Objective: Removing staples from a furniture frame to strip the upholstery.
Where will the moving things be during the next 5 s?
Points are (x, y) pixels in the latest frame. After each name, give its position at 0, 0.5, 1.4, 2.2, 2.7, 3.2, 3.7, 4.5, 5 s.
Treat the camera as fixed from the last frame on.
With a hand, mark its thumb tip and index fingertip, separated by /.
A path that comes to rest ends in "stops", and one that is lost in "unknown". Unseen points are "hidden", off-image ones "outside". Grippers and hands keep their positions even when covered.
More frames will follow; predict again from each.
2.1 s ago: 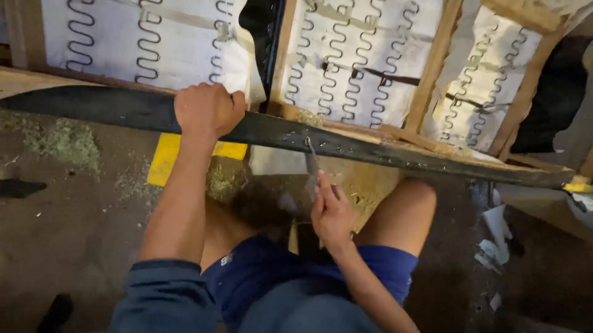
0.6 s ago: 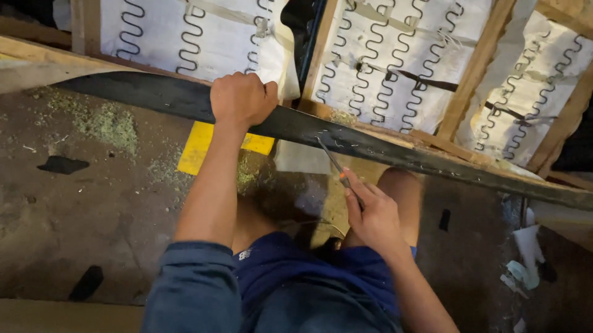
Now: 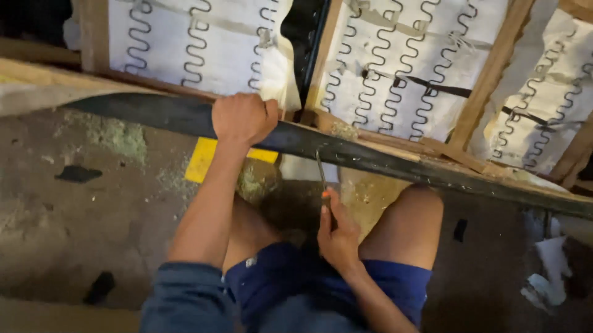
screwdriver with orange and gray handle: (325, 194) (320, 173) (315, 183) (340, 187) (342, 189) (333, 185) (329, 184) (344, 194) (341, 187)
right hand: (326, 211)/(327, 191) (317, 181)/(321, 167) (309, 194)/(310, 187) (347, 204)/(346, 177) (348, 204)/(346, 178) (335, 195)/(337, 178) (337, 181)/(330, 192) (351, 210)/(349, 181) (350, 200)/(344, 176)

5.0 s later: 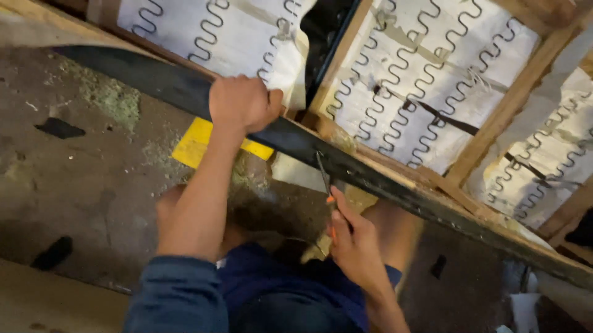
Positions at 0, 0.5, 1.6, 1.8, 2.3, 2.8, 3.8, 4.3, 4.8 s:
screwdriver with orange and gray handle: (330, 199) (317, 198) (513, 247) (472, 234) (392, 257) (438, 260) (433, 253) (407, 231) (438, 245)
long black upholstery panel with gray backing: (308, 149) (308, 149) (362, 180) (357, 183) (308, 208) (309, 207) (305, 197) (323, 197) (344, 206)
left hand: (274, 89)/(253, 113) (275, 99)/(253, 107) (283, 130)/(286, 130) (269, 154)/(264, 135) (230, 211)/(246, 203) (225, 209)/(241, 198) (232, 204)/(242, 195) unknown
right hand: (336, 214)/(335, 188) (318, 210)/(323, 190) (491, 238)/(494, 259) (464, 235)/(472, 218) (389, 261)/(394, 271) (431, 265)/(444, 254) (429, 255)/(425, 254) (416, 229)/(390, 228) (444, 244)/(420, 247)

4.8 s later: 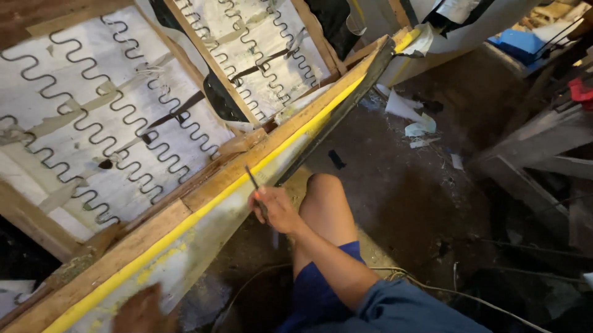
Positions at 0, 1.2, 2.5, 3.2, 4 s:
screwdriver with orange and gray handle: (258, 192) (268, 179) (273, 193) (274, 188) (255, 202)
long black upholstery panel with gray backing: (181, 259) (161, 275) (142, 294) stops
left hand: (178, 316)/(162, 287) (186, 298)/(195, 281) (183, 295)/(194, 281) (187, 294)/(194, 281) (189, 288)/(194, 279)
right hand: (257, 188)/(255, 208) (270, 190)/(269, 175) (272, 200)/(275, 187) (273, 197)/(276, 183) (252, 209)/(254, 197)

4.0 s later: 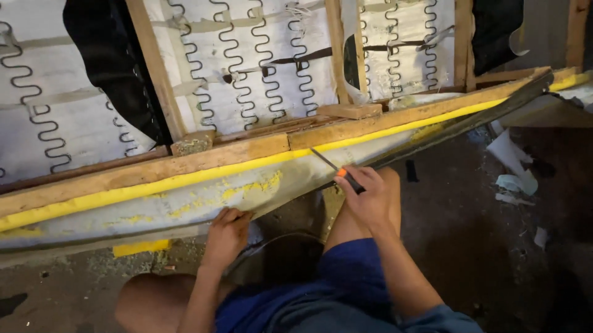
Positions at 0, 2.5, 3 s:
screwdriver with orange and gray handle: (341, 173) (395, 117) (459, 234)
long black upholstery panel with gray backing: (213, 203) (341, 155) (341, 155)
left hand: (247, 220)/(254, 215) (336, 158)/(332, 148) (488, 98)/(482, 84)
right hand: (336, 178)/(342, 168) (401, 123)/(388, 117) (455, 232)/(447, 239)

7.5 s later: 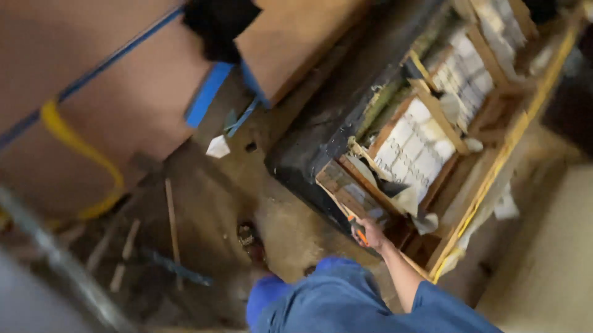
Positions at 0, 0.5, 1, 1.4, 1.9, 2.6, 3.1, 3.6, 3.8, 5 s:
screwdriver with orange and gray handle: (353, 222) (334, 217) (320, 208) (314, 131) (328, 125) (323, 120) (307, 133) (321, 137) (319, 134) (309, 141)
small black upholstery scrap: hidden hidden hidden (343, 139) (343, 139) (343, 139) (342, 140) (374, 152) (366, 129) (366, 129)
right hand: (356, 219)/(353, 234) (334, 219)/(323, 224) (316, 204)/(320, 216) (305, 130)/(315, 138) (321, 122)/(329, 128) (315, 115)/(325, 123) (301, 134)/(301, 129) (311, 132)/(322, 140) (311, 130)/(321, 137) (302, 146)/(301, 132)

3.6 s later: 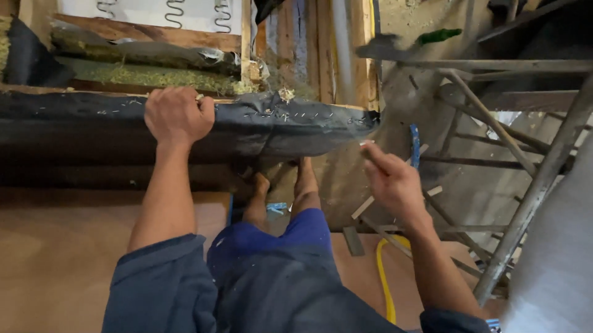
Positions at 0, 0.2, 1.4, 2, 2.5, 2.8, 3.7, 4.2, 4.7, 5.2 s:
screwdriver with orange and gray handle: (364, 145) (356, 150) (334, 148) (388, 155) (384, 158) (377, 156) (380, 159) (374, 159) (369, 160) (394, 158)
small black upholstery scrap: (382, 48) (332, 87) stops
left hand: (200, 105)/(193, 113) (200, 106)/(192, 109) (198, 104)/(188, 112) (199, 95)/(187, 107) stops
right hand: (369, 163)/(370, 142) (362, 163)/(359, 144) (347, 152)/(333, 167) (394, 170)/(391, 151) (388, 173)/(388, 152) (380, 172)/(380, 151) (384, 171)/(385, 154) (376, 169)/(380, 153) (378, 164)/(363, 161) (392, 164)/(381, 158)

